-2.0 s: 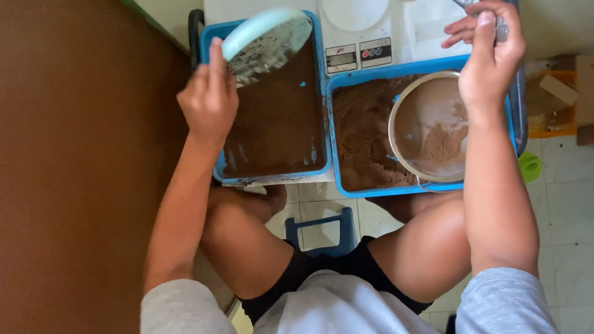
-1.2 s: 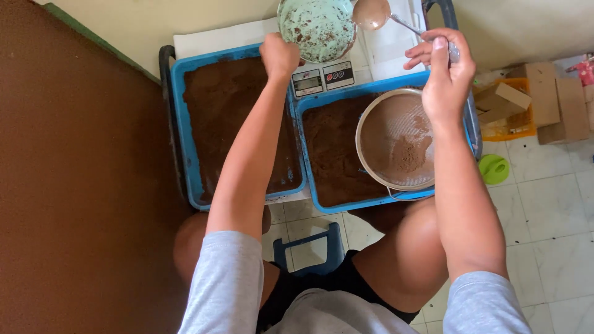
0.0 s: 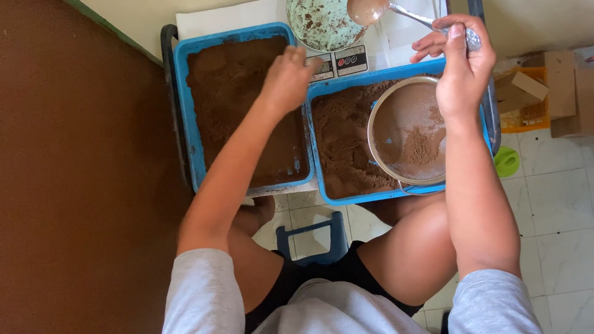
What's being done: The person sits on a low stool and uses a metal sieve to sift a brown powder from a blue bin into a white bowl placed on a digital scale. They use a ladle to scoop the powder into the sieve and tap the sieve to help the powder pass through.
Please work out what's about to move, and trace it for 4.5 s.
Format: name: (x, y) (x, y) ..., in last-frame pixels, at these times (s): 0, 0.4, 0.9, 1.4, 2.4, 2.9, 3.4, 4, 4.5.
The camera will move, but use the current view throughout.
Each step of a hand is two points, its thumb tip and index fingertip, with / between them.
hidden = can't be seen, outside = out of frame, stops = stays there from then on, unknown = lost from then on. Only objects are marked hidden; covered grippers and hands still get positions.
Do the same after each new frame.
metal ladle: (413, 16) (419, 18) (424, 19) (422, 20) (425, 20) (420, 22) (418, 23) (421, 21) (425, 18)
left hand: (294, 76)/(320, 59) (326, 78)/(342, 61) (309, 78)/(329, 58) (321, 78)/(340, 59) (346, 80)/(351, 59) (356, 75)/(349, 74) (360, 73)/(351, 70) (360, 73)/(353, 69) (319, 90)/(337, 54)
right hand: (457, 25)/(436, 27) (465, 28)/(443, 30) (471, 29)/(449, 30) (468, 30)/(446, 32) (470, 30)/(447, 30) (465, 32)/(445, 31) (464, 32)/(444, 30) (468, 31)/(448, 31) (472, 29)/(453, 28)

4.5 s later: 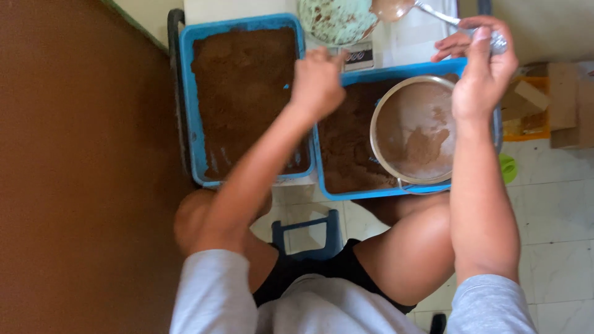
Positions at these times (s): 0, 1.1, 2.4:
metal ladle: (436, 14) (267, 75) (284, 50)
left hand: (324, 84)/(345, 48) (197, 89)/(183, 60) (203, 92)/(196, 55)
right hand: (483, 28)/(463, 26) (272, 70)/(274, 73) (302, 64)/(295, 61)

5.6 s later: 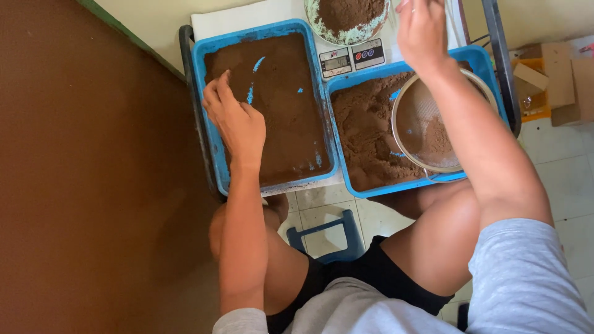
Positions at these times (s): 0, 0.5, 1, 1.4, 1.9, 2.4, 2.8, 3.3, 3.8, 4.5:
metal ladle: (394, 3) hidden hidden hidden (306, 94) (325, 126) (330, 142) stops
left hand: (233, 107)/(229, 74) (235, 105)/(229, 72) (232, 105)/(229, 72) (232, 106)/(228, 70) (230, 108)/(225, 74) (241, 108)/(229, 77) (258, 115)/(251, 89) (282, 113)/(276, 90) stops
right hand: (408, 1)/(399, 3) outside unknown

